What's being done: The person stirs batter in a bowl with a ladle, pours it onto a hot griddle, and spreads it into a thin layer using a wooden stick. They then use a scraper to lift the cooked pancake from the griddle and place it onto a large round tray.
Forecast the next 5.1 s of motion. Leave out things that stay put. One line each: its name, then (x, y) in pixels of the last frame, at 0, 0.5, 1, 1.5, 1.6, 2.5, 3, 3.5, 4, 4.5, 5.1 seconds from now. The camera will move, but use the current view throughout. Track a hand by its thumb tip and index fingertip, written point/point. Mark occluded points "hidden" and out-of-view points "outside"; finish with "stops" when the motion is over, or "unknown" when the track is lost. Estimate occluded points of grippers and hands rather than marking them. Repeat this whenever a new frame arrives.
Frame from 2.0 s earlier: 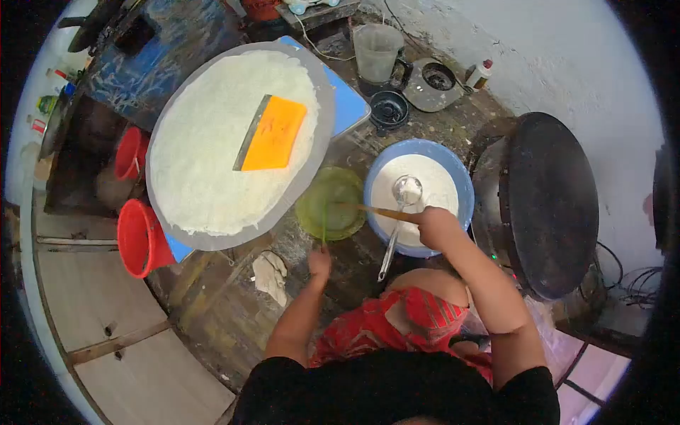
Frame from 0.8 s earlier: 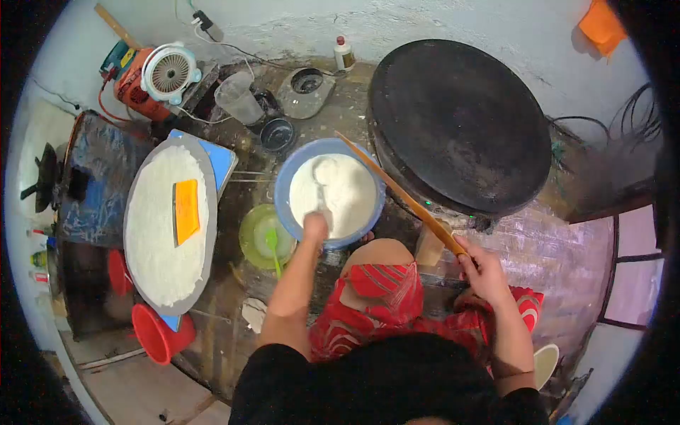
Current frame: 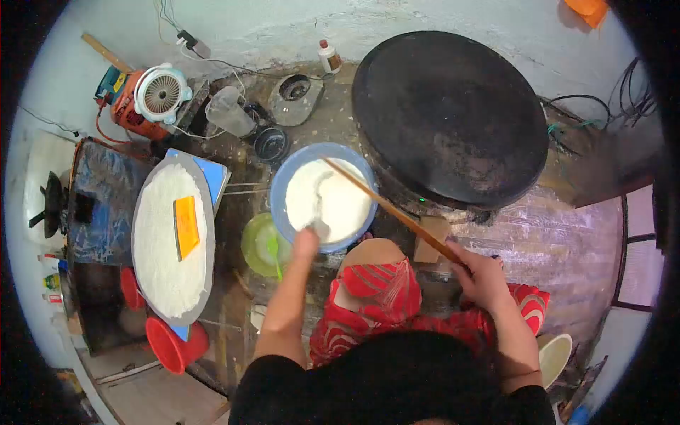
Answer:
metal ladle: (318, 204) (320, 232) (306, 226) (323, 224) (299, 223) (325, 225) (313, 214) (327, 221) (325, 226) (318, 212) (328, 229)
left hand: (313, 234)/(312, 234) (306, 259)/(303, 258) (304, 258)/(302, 260) (308, 251)/(306, 253) (301, 256)/(299, 257) (313, 253)/(311, 254) (311, 244)/(319, 244) (319, 248)/(316, 249) (320, 244)/(327, 247) (314, 238)/(312, 241) (320, 251)/(326, 255)

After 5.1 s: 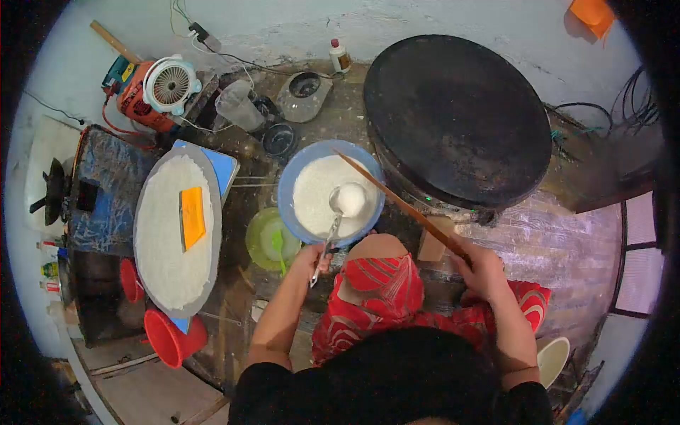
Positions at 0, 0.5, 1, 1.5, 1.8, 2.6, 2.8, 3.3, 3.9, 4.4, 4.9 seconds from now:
metal ladle: (336, 223) (281, 195) (300, 209) (326, 231) (327, 216) (332, 221) (322, 230) (326, 235) stops
green plastic spatula: (280, 251) (280, 251) (280, 251) (280, 251) (280, 251) (280, 251) (280, 251) (272, 257) (293, 182) (310, 184) (296, 171)
left hand: (327, 245)/(333, 249) (282, 242)/(289, 238) (303, 245)/(298, 241) (322, 262)/(316, 256) (318, 248)/(320, 251) (323, 248)/(318, 250) (319, 247)/(327, 252) (286, 268)/(286, 270) (291, 211)/(290, 212) (308, 204)/(303, 203) (292, 197)/(292, 198)

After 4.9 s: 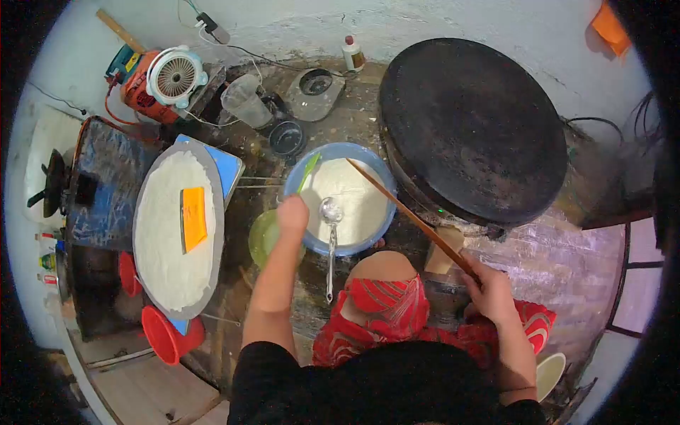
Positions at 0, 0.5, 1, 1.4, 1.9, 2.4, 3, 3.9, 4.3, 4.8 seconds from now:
metal ladle: (333, 241) (333, 241) (333, 241) (333, 241) (333, 241) (333, 241) (333, 241) (325, 223) (318, 225) (333, 228)
long wooden spreading stick: (416, 220) (417, 219) (415, 221) (415, 219) (412, 223) (415, 226) (414, 230) (423, 231) stops
green plastic spatula: (305, 176) (320, 178) (310, 170) (323, 180) (303, 228) (303, 226) (292, 262) (291, 254) stops
left hand: (299, 202)/(299, 203) (316, 193)/(315, 196) (302, 193)/(302, 196) (314, 195)/(313, 198) (299, 242)/(298, 245) (299, 247)/(297, 249) (294, 266)/(288, 265) (317, 255)/(313, 253) (315, 255)/(312, 258) (317, 252)/(317, 253)

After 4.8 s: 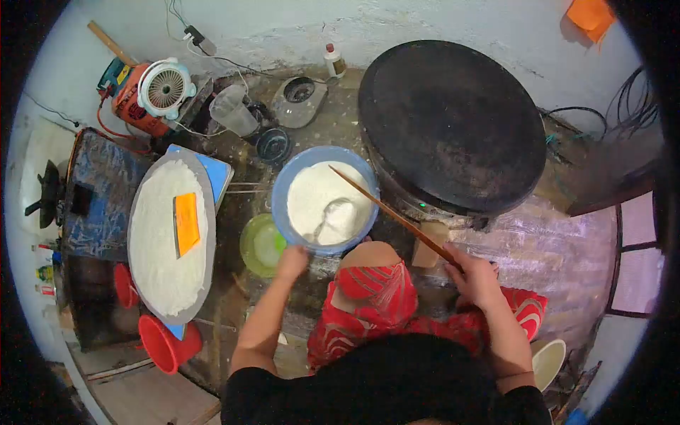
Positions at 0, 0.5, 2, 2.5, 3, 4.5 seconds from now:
metal ladle: (320, 227) (316, 218) (296, 232) (322, 226) (296, 245) (381, 111)
long wooden spreading stick: (399, 218) (397, 217) (394, 200) (410, 198) (434, 173) (435, 125)
left hand: (306, 250)/(306, 252) (313, 245)/(318, 249) (283, 266)/(297, 265) (316, 242)/(325, 242) (289, 271)/(302, 271) (390, 136)/(394, 128)
right hand: (453, 268)/(452, 246) (454, 267)/(453, 246) (453, 262)/(452, 241) (456, 265)/(460, 250) (493, 262)/(493, 255) (474, 166)/(468, 148)

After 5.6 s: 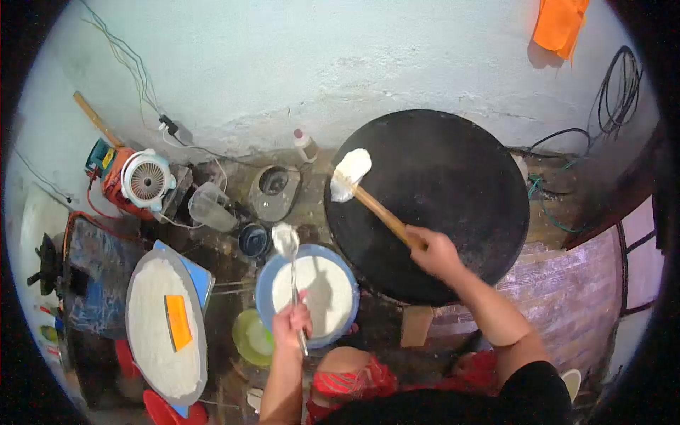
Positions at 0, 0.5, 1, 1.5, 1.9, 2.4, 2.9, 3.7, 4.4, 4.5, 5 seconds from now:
metal ladle: (293, 282) (305, 308) (306, 307) (306, 305) (307, 306) (307, 306) (308, 305) (306, 307) (279, 309) (274, 308) (292, 314)
long wooden spreading stick: (380, 210) (399, 180) (402, 174) (389, 170) (416, 166) (443, 157) (427, 155) (468, 154) (497, 176) (498, 173) (470, 173)
left hand: (293, 302)/(305, 294) (307, 326)/(316, 317) (308, 324)/(313, 318) (309, 324)/(315, 317) (307, 322)/(314, 317) (307, 323)/(314, 317) (309, 322)/(316, 316) (307, 326)/(313, 323) (279, 328)/(286, 323) (272, 326)/(283, 322) (292, 338)/(299, 332)
right hand: (419, 245)/(412, 227) (436, 219)/(431, 203) (424, 210)/(421, 190) (416, 211)/(411, 188) (447, 208)/(446, 188) (454, 199)/(458, 181) (449, 200)/(456, 179) (474, 186)/(479, 174) (511, 201)/(507, 190) (513, 197)/(509, 187) (488, 198)/(483, 191)

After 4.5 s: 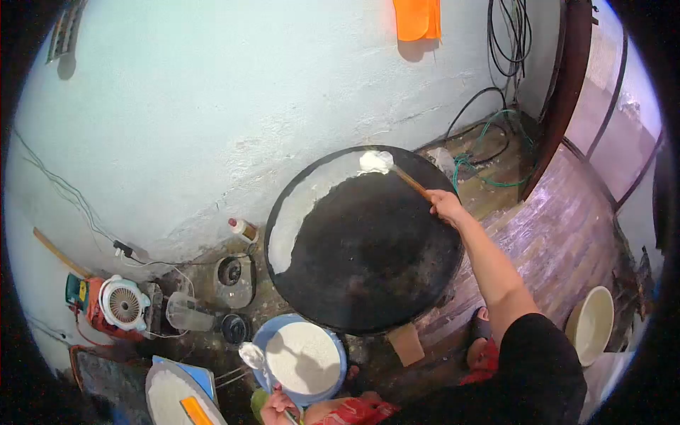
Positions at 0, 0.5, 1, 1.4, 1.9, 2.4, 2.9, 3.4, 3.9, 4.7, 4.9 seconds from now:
metal ladle: (268, 379) (279, 379) (276, 380) (273, 380) (274, 381) (272, 383) (271, 387) (268, 390) (262, 393) stops
long wooden spreading stick: (411, 182) (383, 196) (377, 202) (411, 204) (345, 246) (349, 249) (331, 281) (346, 314) (280, 300) (322, 333) (317, 318)
left hand: (273, 395)/(280, 388) (289, 398)/(293, 391) (281, 394)/(291, 386) (280, 396)/(290, 387) (279, 397)/(290, 388) (279, 398)/(291, 390) (276, 400)/(289, 392) (274, 404)/(284, 397) (268, 406)/(278, 398) stops
right hand: (434, 195)/(427, 188) (409, 209)/(403, 205) (404, 220)/(401, 215) (421, 232)/(416, 224) (383, 254)/(377, 246) (381, 265)/(376, 257) (372, 290)/(366, 282) (392, 334)/(387, 323) (315, 337)/(306, 314) (334, 372)/(336, 344) (333, 359)/(332, 334)

